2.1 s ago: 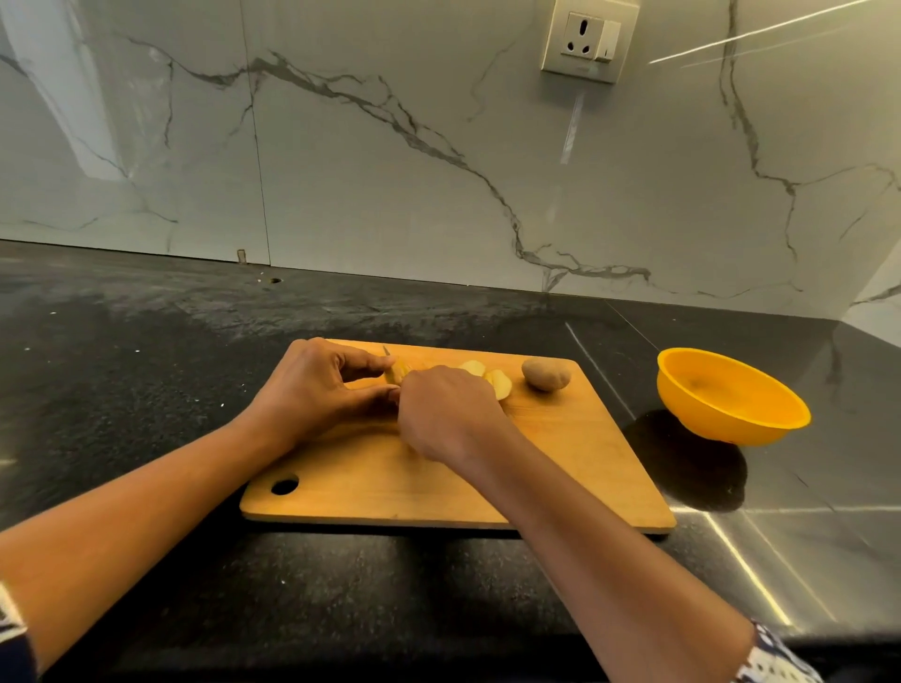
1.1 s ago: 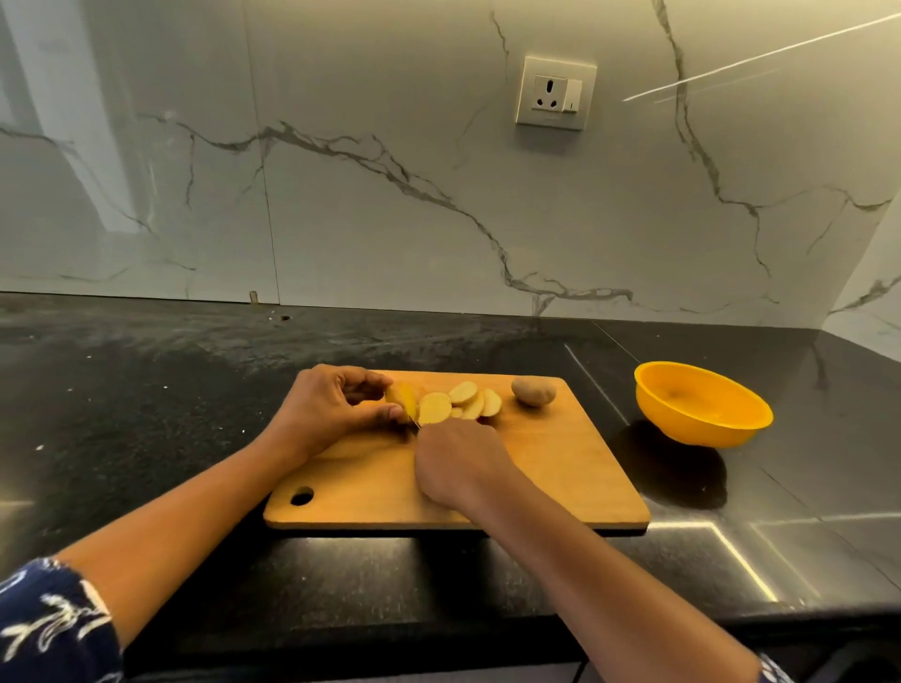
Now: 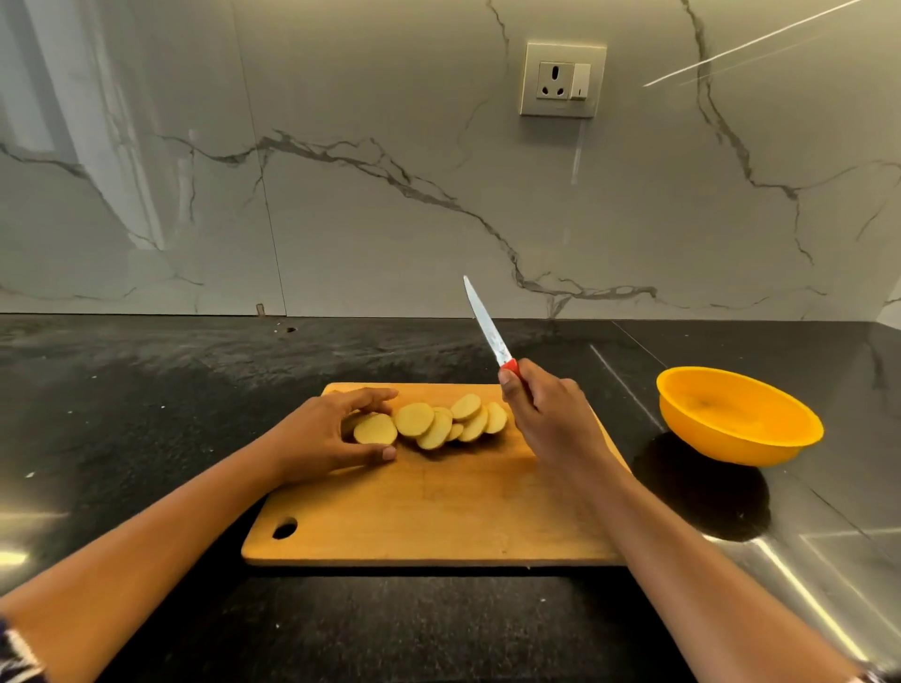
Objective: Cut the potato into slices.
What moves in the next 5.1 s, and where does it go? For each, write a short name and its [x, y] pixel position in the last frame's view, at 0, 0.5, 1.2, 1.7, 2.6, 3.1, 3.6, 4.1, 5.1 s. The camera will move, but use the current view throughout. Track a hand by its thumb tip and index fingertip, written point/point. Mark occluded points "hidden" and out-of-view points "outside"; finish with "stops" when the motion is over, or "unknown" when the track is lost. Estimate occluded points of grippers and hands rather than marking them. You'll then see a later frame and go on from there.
red-handled knife: [497, 345] [539, 323] [576, 306] [624, 288] [642, 290] [652, 328] [639, 334] [649, 328] [592, 355]
cut potato piece: [374, 431] [389, 413] [409, 407] hidden hidden hidden hidden hidden hidden
pile of potato slices: [450, 421] [450, 421] [450, 421] [450, 421] [450, 421] [494, 416] [505, 421] [576, 416] [552, 413]
small brown potato: [541, 403] [541, 403] [541, 403] [545, 395] [359, 461] stops
left hand: [405, 454]/[405, 385] [425, 435]/[424, 384] [477, 395]/[482, 338] [552, 411]/[561, 384] [460, 466]/[456, 376] [525, 428]/[490, 392] [534, 417]/[509, 400] [598, 412]/[573, 392] [366, 434]/[387, 400]
right hand: [501, 368]/[505, 393] [538, 347]/[531, 369] [573, 328]/[562, 352] [618, 317]/[608, 331] [633, 318]/[615, 338] [647, 361]/[635, 384] [636, 364]/[625, 387] [645, 360]/[635, 377] [592, 373]/[582, 396]

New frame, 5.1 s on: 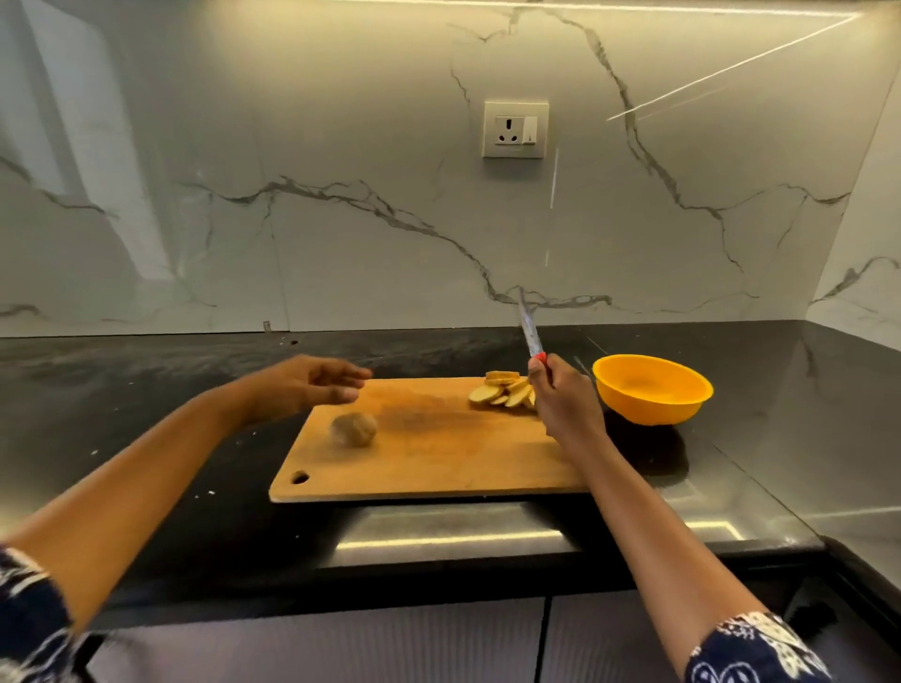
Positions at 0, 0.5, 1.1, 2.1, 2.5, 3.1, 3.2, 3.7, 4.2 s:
red-handled knife: [534, 342] [496, 356] [502, 363] [461, 411] [454, 410] [440, 408] [441, 414] [467, 412] [449, 405]
small brown potato: [353, 430] [412, 409] [422, 404] stops
left hand: [360, 402]/[376, 380] [412, 428]/[431, 393] [430, 413]/[419, 381] [417, 413]/[424, 388] [418, 411]/[421, 385] [420, 411]/[421, 382] [417, 409]/[416, 384] stops
right hand: [534, 356]/[529, 375] [498, 376]/[502, 392] [501, 378]/[506, 396] [460, 417]/[464, 427] [452, 420]/[457, 422] [447, 415]/[448, 422] [449, 431]/[450, 437] [471, 424]/[475, 433] [449, 415]/[456, 423]

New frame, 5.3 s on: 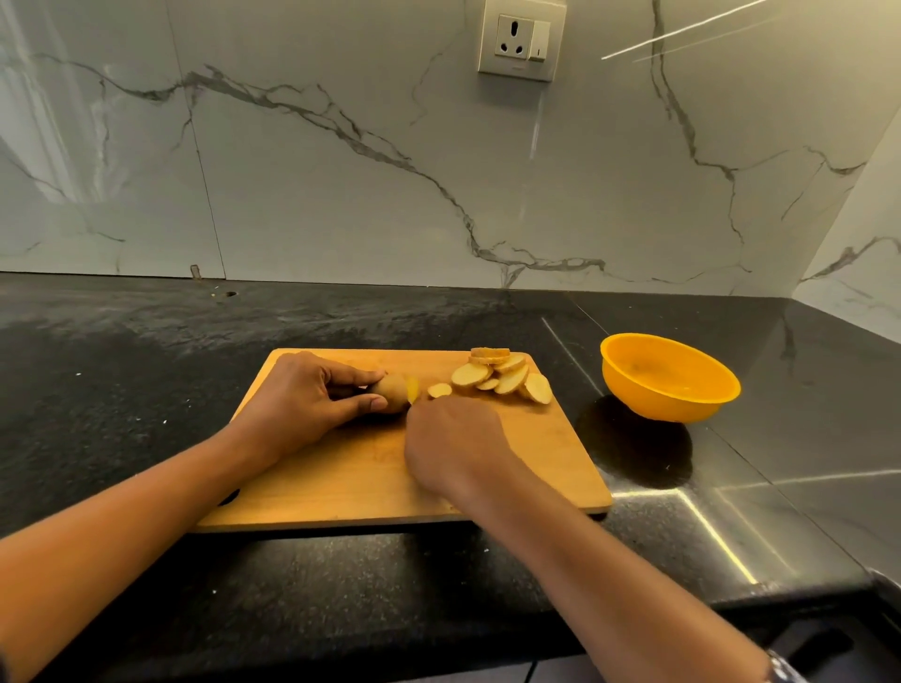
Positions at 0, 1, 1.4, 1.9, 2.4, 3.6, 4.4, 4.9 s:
red-handled knife: hidden [426, 397] [416, 393] [412, 411] [444, 407] hidden [440, 397] [427, 376]
right hand: [414, 427]/[416, 428] [426, 408]/[437, 425] [421, 410]/[425, 421] [419, 429]/[421, 437] [449, 426]/[454, 438] [409, 427]/[411, 431] [444, 418]/[452, 430] [427, 386]/[443, 416]

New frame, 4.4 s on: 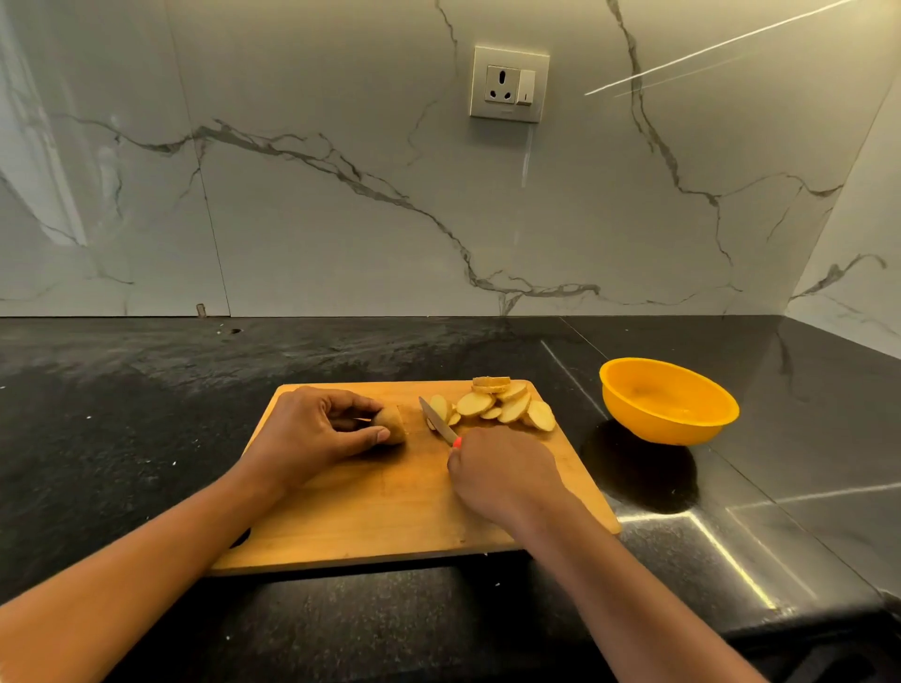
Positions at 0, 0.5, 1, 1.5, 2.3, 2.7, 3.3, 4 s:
red-handled knife: [445, 430] [432, 410] [421, 428] [412, 425] [438, 444] [479, 386] [460, 401] [455, 403]
round potato slice: hidden hidden hidden hidden [447, 467] [447, 467] [463, 461] [485, 407]
right hand: [450, 450]/[458, 462] [433, 420]/[449, 449] [425, 445]/[431, 448] [420, 449]/[422, 453] [443, 469]/[450, 478] [463, 409]/[480, 414] [450, 475]/[461, 441] [468, 405]/[486, 438]

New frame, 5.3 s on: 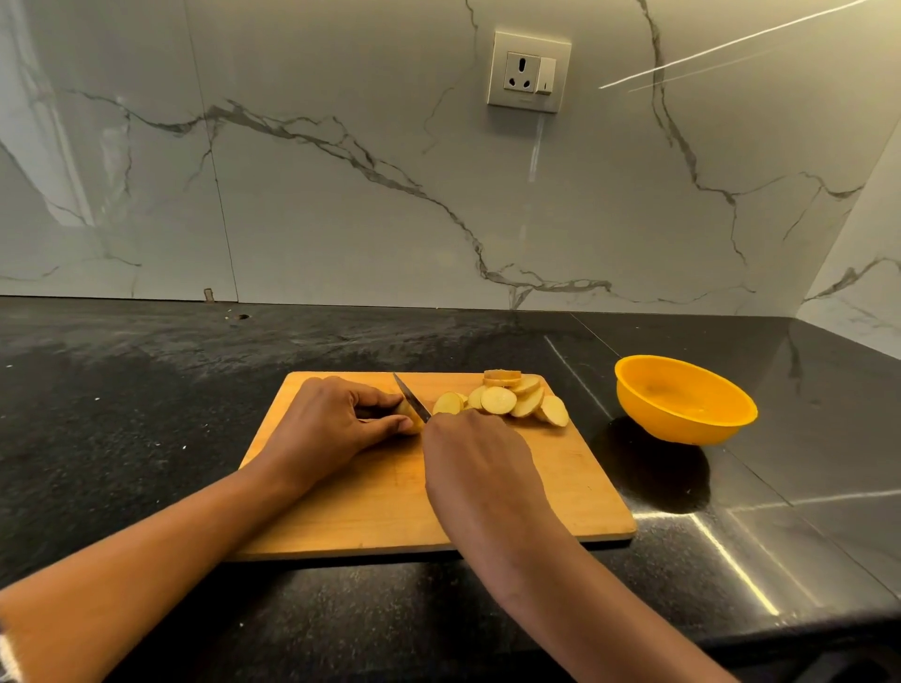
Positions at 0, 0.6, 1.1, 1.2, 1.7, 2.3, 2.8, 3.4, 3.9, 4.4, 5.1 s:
red-handled knife: [418, 406] [431, 463] [480, 399] [496, 393] [501, 377] [500, 384] [491, 388] [497, 386] [459, 410] [423, 440] [401, 435]
small brown potato: [405, 415] [403, 414] [395, 415] [396, 417] [390, 419] [394, 413] [423, 416] [394, 421] [380, 434] stops
left hand: [412, 423]/[408, 391] [407, 419]/[409, 397] [400, 428]/[400, 389] [401, 430]/[403, 390] [402, 439]/[417, 394] [406, 441]/[409, 402] [411, 439]/[407, 382] [407, 437]/[417, 412] [374, 446]/[390, 409] [378, 451]/[383, 407] [379, 446]/[378, 402]
right hand: [425, 444]/[416, 428] [441, 514]/[430, 496] [492, 409]/[482, 422] [507, 397]/[495, 416] [512, 392]/[507, 386] [513, 400]/[509, 392] [504, 403]/[502, 392] [506, 400]/[503, 393] [469, 423]/[464, 400] [427, 448]/[421, 404] [399, 451]/[398, 392]

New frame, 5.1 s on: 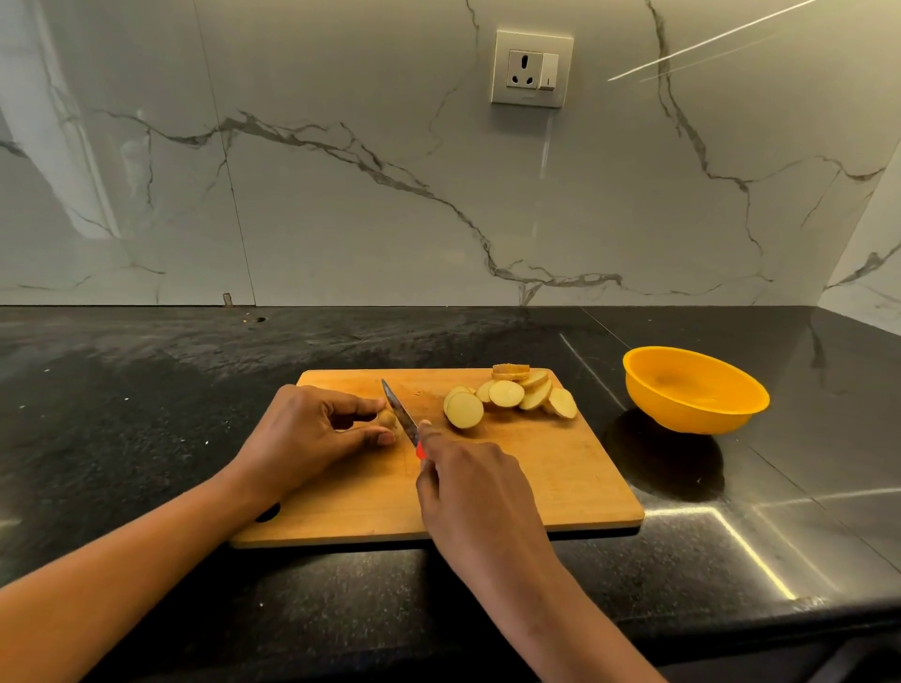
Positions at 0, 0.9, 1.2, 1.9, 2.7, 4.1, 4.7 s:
red-handled knife: [410, 427] [403, 450] [435, 444] [406, 429] [387, 409] [532, 333] [551, 323]
left hand: [388, 437]/[388, 397] [401, 426]/[393, 396] [385, 442]/[384, 398] [390, 434]/[392, 392] [379, 431]/[382, 398] [384, 452]/[385, 411] [466, 462]/[443, 371]
right hand: [407, 442]/[406, 386] [410, 486]/[402, 427] [445, 455]/[436, 416] [408, 437]/[406, 384] [391, 436]/[381, 408] [540, 354]/[546, 321] [559, 344]/[569, 317]

